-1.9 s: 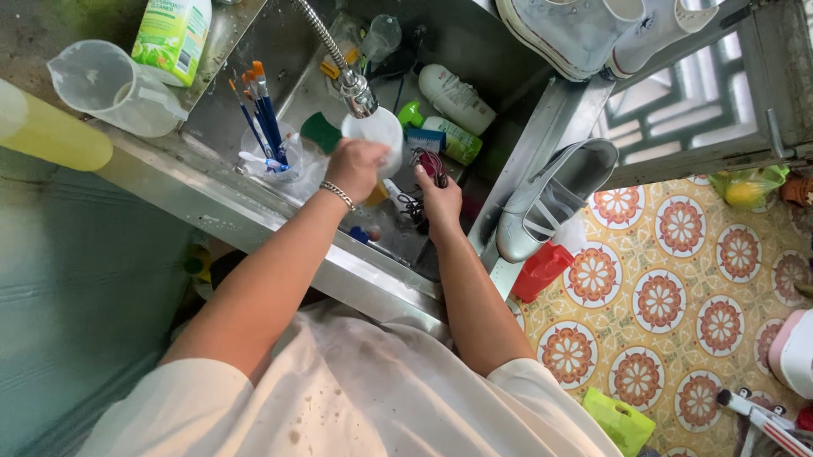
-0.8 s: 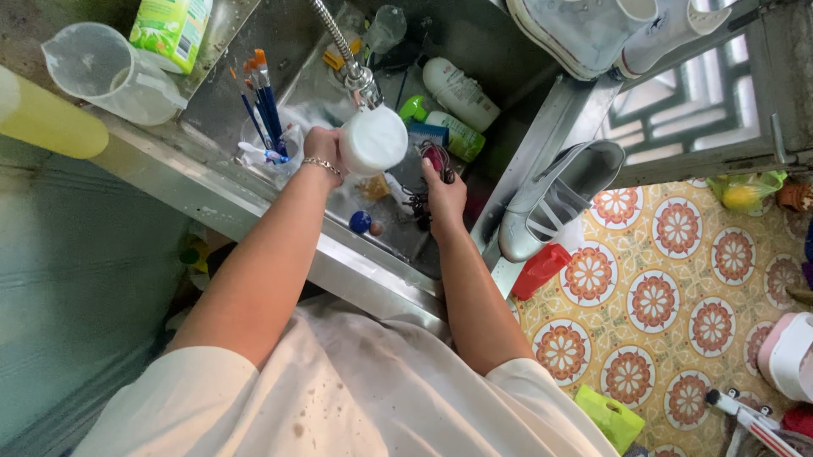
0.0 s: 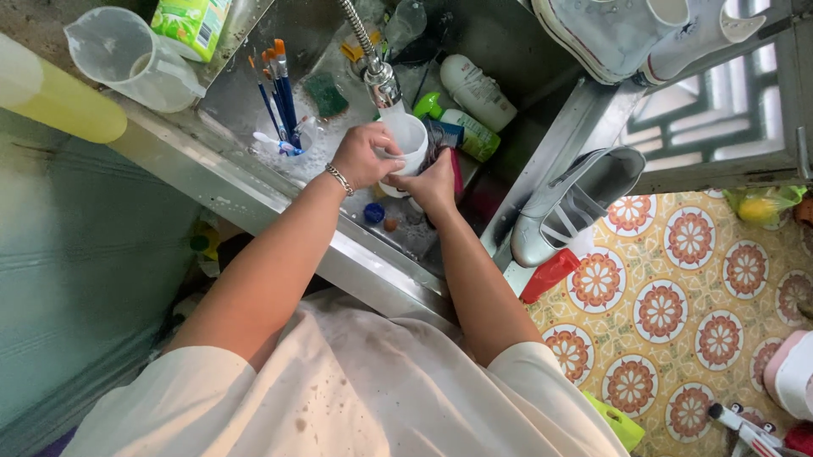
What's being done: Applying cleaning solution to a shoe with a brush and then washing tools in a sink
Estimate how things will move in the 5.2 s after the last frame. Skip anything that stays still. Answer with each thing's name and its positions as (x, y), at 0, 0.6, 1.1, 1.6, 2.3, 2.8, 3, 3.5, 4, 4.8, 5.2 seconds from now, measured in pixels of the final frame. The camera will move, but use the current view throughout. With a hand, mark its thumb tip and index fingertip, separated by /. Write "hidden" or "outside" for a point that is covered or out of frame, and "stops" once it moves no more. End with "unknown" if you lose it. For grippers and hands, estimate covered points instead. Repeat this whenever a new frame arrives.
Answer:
white plastic cup: (401, 150) (410, 130) (399, 146) (389, 152) (381, 169) (404, 150) (380, 168) (405, 147) (401, 144) hidden hidden
bunch of dark shoelaces: (432, 152) (443, 137) (433, 141) (419, 155) (414, 159) (435, 142) (413, 153) (436, 141) (434, 134) (363, 178) (359, 171)
left hand: (402, 163)/(400, 156) (283, 159)/(283, 147) (259, 149)/(256, 143) (255, 147)/(251, 148) (251, 147)/(248, 151) (251, 147)/(247, 152) (250, 147)/(248, 152) (248, 147)/(246, 154) (251, 145)/(248, 151) (255, 143)/(253, 145) (255, 143)/(254, 146)
right hand: (381, 180)/(427, 149) (383, 155)/(433, 132) (379, 166)/(431, 144) (377, 173)/(427, 148) (365, 181)/(414, 159) (381, 163)/(428, 152) (363, 178)/(407, 160) (384, 158)/(432, 146) (382, 158)/(435, 132) (384, 218)/(383, 176) (381, 203)/(376, 171)

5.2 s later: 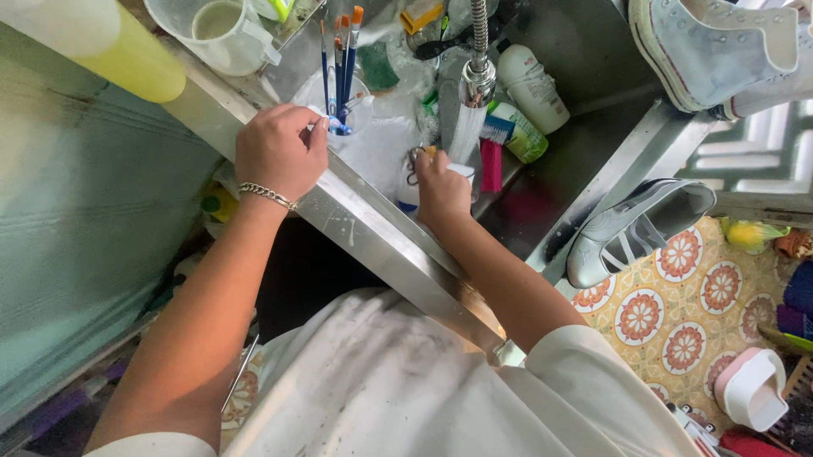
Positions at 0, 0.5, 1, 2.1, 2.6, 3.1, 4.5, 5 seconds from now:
white plastic cup: hidden (371, 155) (386, 147) stops
bunch of dark shoelaces: (414, 165) (401, 172) (485, 158) (373, 136) (375, 152) (385, 149) stops
blue scrub brush: (498, 129) (498, 129) (498, 129) (498, 129) (498, 129) (498, 129) (464, 144) (433, 111)
right hand: (424, 198)/(426, 165) (386, 193)/(402, 162) (489, 162)/(502, 150) (364, 139)/(384, 108) (370, 136)/(371, 128) (474, 154)/(470, 143) (467, 130)/(457, 129) (417, 131)/(444, 104)

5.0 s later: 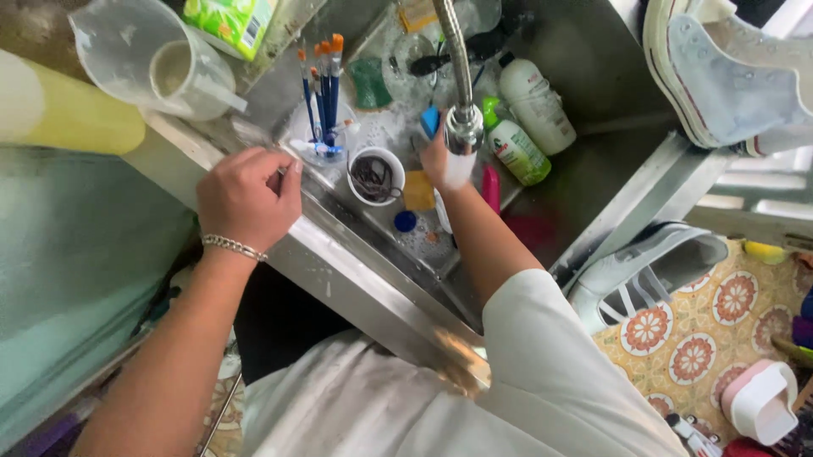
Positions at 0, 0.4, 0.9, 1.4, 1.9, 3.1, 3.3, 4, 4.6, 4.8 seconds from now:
blue scrub brush: (431, 122) (433, 114) (475, 210) (448, 213) (456, 205) hidden hidden hidden (440, 243) (440, 243)
green scrub brush: (423, 128) (422, 130) (428, 205) (430, 182) (429, 179) (425, 252) stops
yellow sponge: (418, 190) (418, 190) (418, 190) (418, 190) (418, 190) (418, 190) (412, 195) (373, 170) stops
round blue cap: (405, 221) (405, 221) (405, 221) (405, 221) (405, 221) hidden hidden (376, 182) (383, 184) (383, 184)
small white bottle with black cap: (442, 213) (442, 213) (442, 213) (442, 213) (442, 213) (442, 213) (442, 213) (442, 213) (434, 174) (416, 178)
left hand: (294, 168)/(291, 171) (295, 164)/(289, 166) (338, 181)/(339, 174) (441, 201)/(439, 166) (441, 198)/(440, 159) (298, 168)/(292, 172) (297, 168)/(289, 172) (296, 161)/(287, 168) (301, 161)/(293, 168) (304, 161)/(295, 167)
right hand: (413, 143)/(443, 115) (445, 111)/(465, 97) (440, 200)/(453, 192) (470, 187)/(458, 176) (441, 194)/(453, 178) (405, 189)/(418, 159) (416, 205)/(428, 173) (382, 182)/(390, 160) (430, 195)/(445, 188) (398, 185)/(426, 156)

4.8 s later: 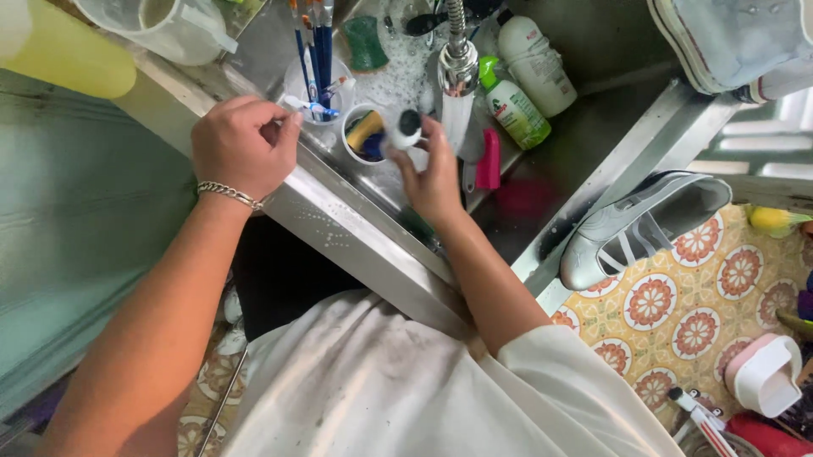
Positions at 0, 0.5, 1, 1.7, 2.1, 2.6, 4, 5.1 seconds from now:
small white bottle with black cap: (406, 137) (345, 129) stops
black long-handled brush: hidden hidden (470, 156) (450, 149) (452, 145) (389, 97) (310, 76) (310, 76)
right hand: (389, 147)/(417, 116) (453, 170)/(464, 157) (438, 171)/(475, 145) (461, 128)/(467, 111) (473, 112)/(435, 94) (390, 100)/(398, 70) (447, 163)/(472, 138) (453, 124)/(469, 93)

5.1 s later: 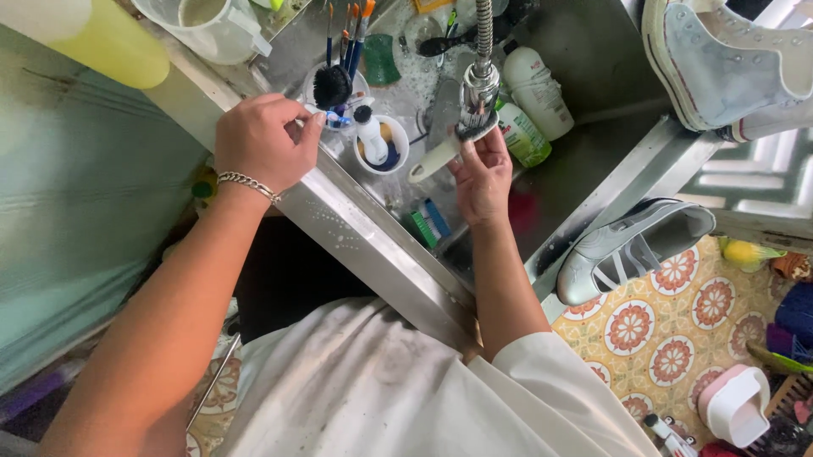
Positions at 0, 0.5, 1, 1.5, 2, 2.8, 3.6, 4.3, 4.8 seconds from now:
white plastic cup: (381, 145) (381, 145) (381, 145) (364, 152) stops
white-handled brush with dark bristles: (452, 146) (464, 127) (378, 127) stops
flexible chrome faucet: (480, 88) (480, 88) (480, 88) (480, 88) (480, 88) (339, 91) (291, 78) (384, 98) (408, 91)
left hand: (318, 122)/(307, 125) (318, 120)/(307, 124) (314, 120)/(302, 124) (314, 122)/(304, 125) (316, 121)/(304, 124) (280, 95)/(278, 96) (293, 100)/(282, 54) (296, 95)/(274, 67) (290, 96)/(289, 91)
right hand: (464, 140)/(480, 113) (472, 132)/(500, 109) (400, 163)/(415, 129) (386, 158)/(390, 148) (474, 142)/(475, 142) (356, 46)/(325, 73) (290, 72)/(291, 47) (394, 111)/(397, 99) (434, 83)/(420, 66)

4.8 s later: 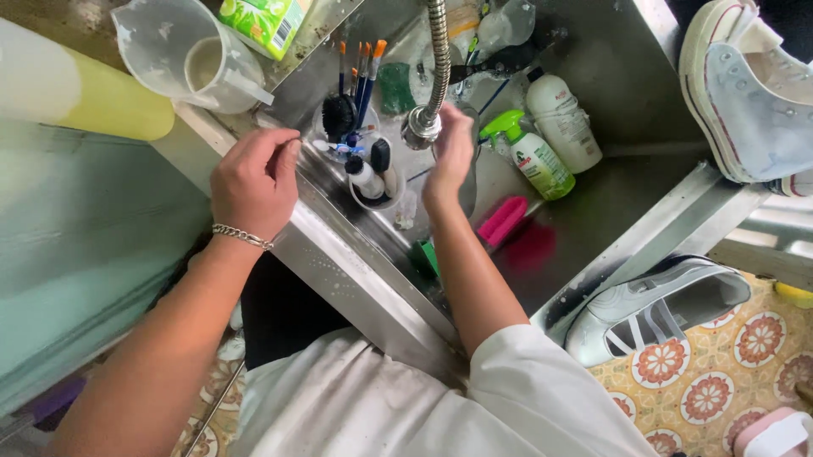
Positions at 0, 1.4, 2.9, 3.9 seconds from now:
flexible chrome faucet: (420, 127) (441, 143) (448, 139) (448, 139)
spray bottle with green trigger: (539, 163) (539, 163) (539, 163) (527, 231)
all-purpose cleaner bottle with green label: (266, 23) (266, 23) (266, 23) outside
grey shoe insole: (467, 165) (467, 165) (437, 218) hidden
left hand: (296, 140)/(295, 134) (298, 140)/(299, 143) (304, 149)/(304, 151) outside
right hand: (447, 122)/(435, 100) (440, 136)/(435, 121) (440, 181)/(462, 190) (489, 232)/(535, 220)

